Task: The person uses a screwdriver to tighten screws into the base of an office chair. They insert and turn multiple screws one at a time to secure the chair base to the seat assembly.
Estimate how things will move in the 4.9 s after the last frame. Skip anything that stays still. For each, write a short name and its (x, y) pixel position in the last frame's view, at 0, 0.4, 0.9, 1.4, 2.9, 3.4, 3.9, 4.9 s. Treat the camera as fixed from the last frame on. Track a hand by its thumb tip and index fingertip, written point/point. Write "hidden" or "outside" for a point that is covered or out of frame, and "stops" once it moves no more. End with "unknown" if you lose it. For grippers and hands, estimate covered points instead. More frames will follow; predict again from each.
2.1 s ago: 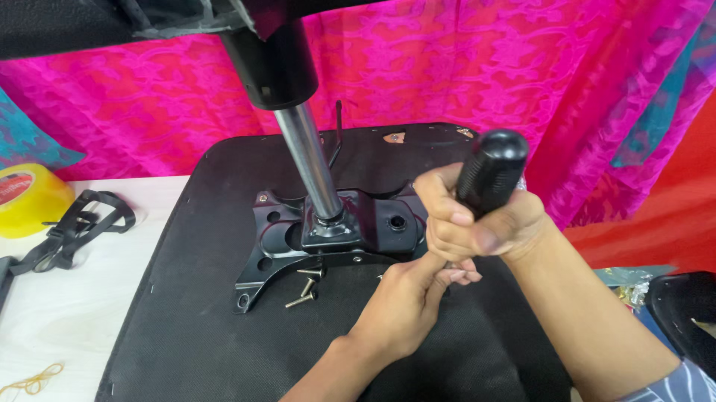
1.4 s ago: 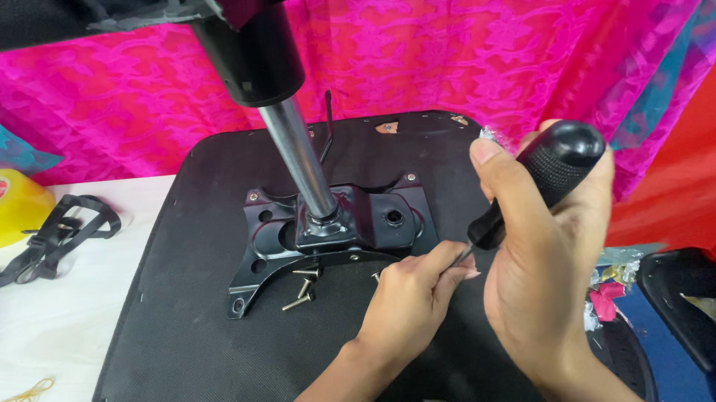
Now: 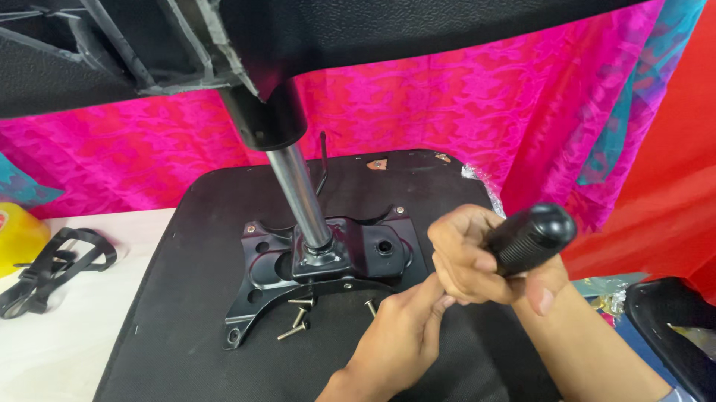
black-handled screwdriver: (512, 248) (452, 201) (463, 229) (512, 288) (438, 250) (445, 232) (462, 221) (455, 202)
left hand: (447, 300)/(456, 288) (434, 282)/(439, 276) (439, 298)/(451, 289) (440, 318)/(451, 309) (435, 308)/(435, 305) (430, 296)/(434, 284) (428, 303)/(438, 292) (443, 295)/(442, 289)
right hand: (564, 303)/(489, 266) (409, 209)/(425, 192) (452, 278)/(455, 256) (556, 344)/(507, 330) (381, 270)/(399, 256) (396, 237)/(431, 201) (408, 217)/(431, 190) (430, 207)/(427, 195)

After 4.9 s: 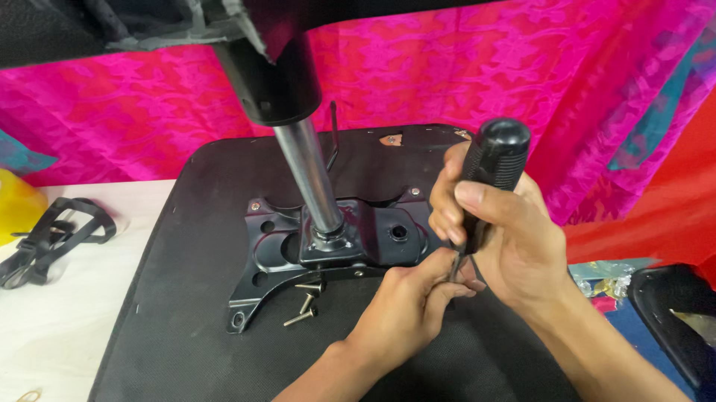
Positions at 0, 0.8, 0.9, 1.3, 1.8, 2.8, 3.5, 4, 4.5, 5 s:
black-handled screwdriver: (487, 184) (496, 217) (500, 201) (502, 186) (501, 181) (462, 202) (483, 208) (527, 222) (507, 209) (475, 188)
left hand: (464, 284)/(463, 277) (439, 290)/(467, 277) (456, 283)/(467, 270) (455, 286)/(453, 270) (461, 282)/(470, 276) (444, 294)/(454, 273) (454, 295)/(449, 275) (469, 294)/(485, 269) (477, 293)/(477, 280) (458, 280)/(468, 270)
right hand: (464, 192)/(457, 178) (486, 263)/(480, 247) (464, 204)/(460, 196) (456, 174)/(470, 177) (474, 182)/(471, 177) (447, 254)/(456, 204) (464, 267)/(463, 217) (458, 255)/(465, 214) (459, 263)/(478, 213) (458, 259)/(454, 203)

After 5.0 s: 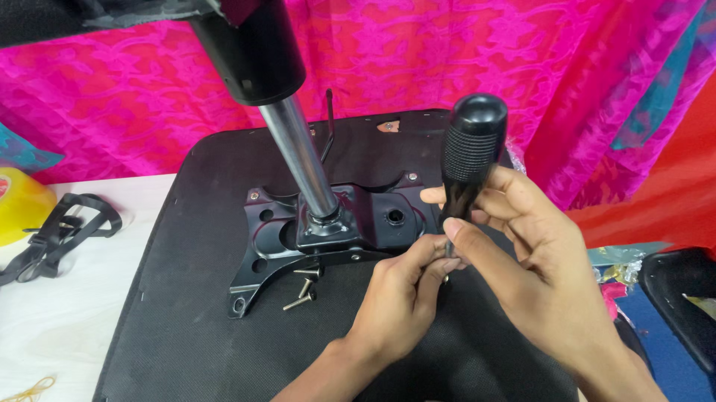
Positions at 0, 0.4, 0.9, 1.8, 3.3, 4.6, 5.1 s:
black-handled screwdriver: (469, 163) (490, 180) (482, 172) (521, 186) (476, 193) (471, 188) (473, 187)
left hand: (454, 257)/(464, 247) (448, 263)/(455, 260) (458, 266)/(450, 259) (467, 266)/(466, 252) (462, 272)/(444, 260) (454, 260)/(452, 264) (453, 261)/(453, 267)
right hand: (451, 233)/(446, 177) (449, 239)/(462, 184) (443, 233)/(462, 186) (459, 225)/(465, 188) (450, 260)/(456, 210) (439, 251)/(437, 197) (456, 249)/(443, 206)

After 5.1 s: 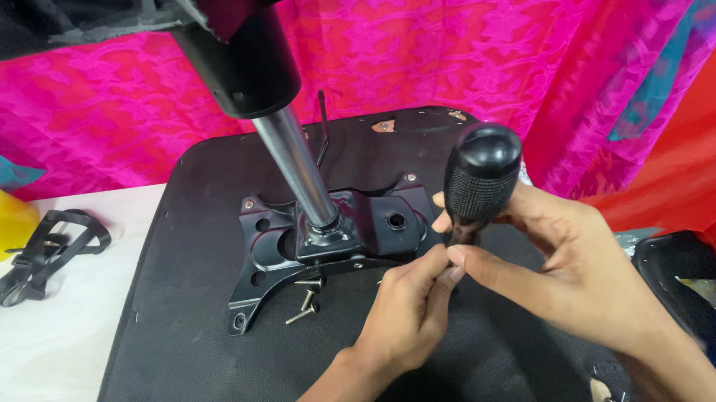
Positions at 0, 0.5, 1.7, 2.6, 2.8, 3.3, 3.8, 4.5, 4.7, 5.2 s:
black-handled screwdriver: (478, 192) (487, 184) (526, 177) (506, 179) (521, 180) (501, 155) (468, 149) (484, 163) (483, 162) (482, 157)
left hand: (459, 267)/(459, 273) (468, 272)/(463, 266) (458, 270)/(469, 251) (471, 277)/(471, 263) (474, 278)/(468, 265) (460, 266)/(475, 251) (462, 267)/(458, 257) (459, 263)/(478, 263) (460, 267)/(470, 265) (481, 265)/(497, 234)
right hand: (465, 258)/(450, 213) (458, 255)/(460, 210) (463, 233)/(468, 173) (440, 234)/(449, 199) (447, 237)/(462, 208) (462, 219)/(475, 160) (451, 225)/(443, 172) (460, 232)/(461, 180) (462, 229)/(450, 178) (469, 233)/(455, 182)

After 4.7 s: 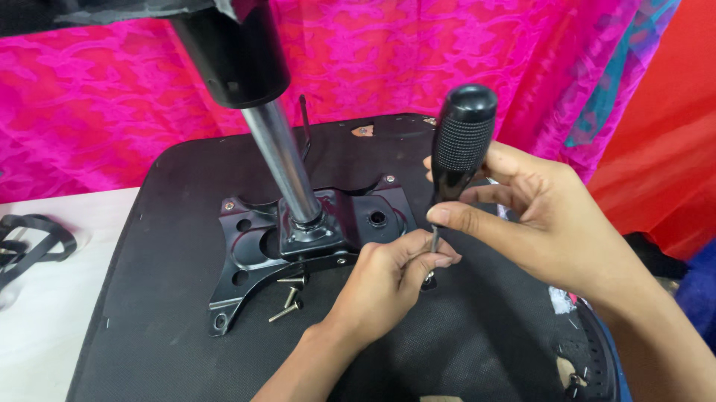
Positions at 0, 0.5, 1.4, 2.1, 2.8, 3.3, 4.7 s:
black-handled screwdriver: (458, 154) (456, 149) (464, 147) (445, 153) (463, 152) (498, 155) (450, 145)
left hand: (439, 255)/(448, 253) (458, 250)/(472, 222) (435, 246)/(450, 226) (439, 244)/(459, 228) (450, 252)/(457, 248) (454, 255)/(462, 255) (442, 248)/(443, 242)
right hand: (440, 214)/(429, 167) (447, 218)/(433, 171) (456, 195)/(428, 161) (443, 202)/(419, 183) (457, 208)/(441, 169) (463, 216)/(454, 173) (459, 191)/(441, 137)

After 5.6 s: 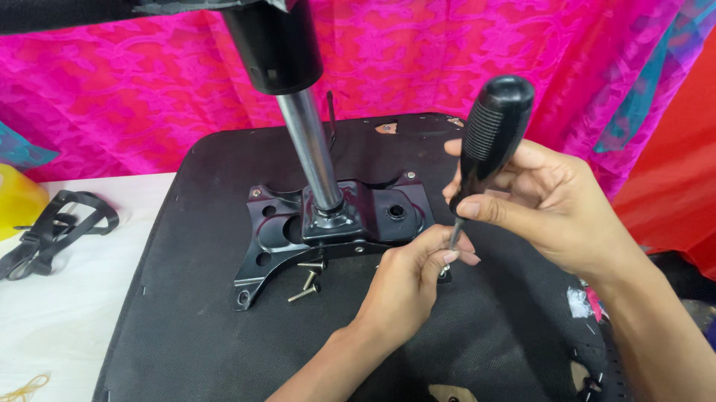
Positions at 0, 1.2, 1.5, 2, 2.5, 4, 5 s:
black-handled screwdriver: (487, 148) (479, 158) (442, 155) (433, 146) (439, 141) (448, 165) (428, 165)
left hand: (453, 248)/(470, 245) (448, 256)/(454, 247) (442, 246)/(459, 239) (446, 248)/(454, 247) (455, 251)/(452, 244) (452, 249)/(454, 234) (455, 249)/(456, 240)
right hand: (469, 206)/(457, 147) (467, 220)/(443, 179) (457, 198)/(435, 176) (442, 194)/(416, 168) (432, 203)/(421, 158) (447, 217)/(442, 180) (445, 213)/(425, 169)

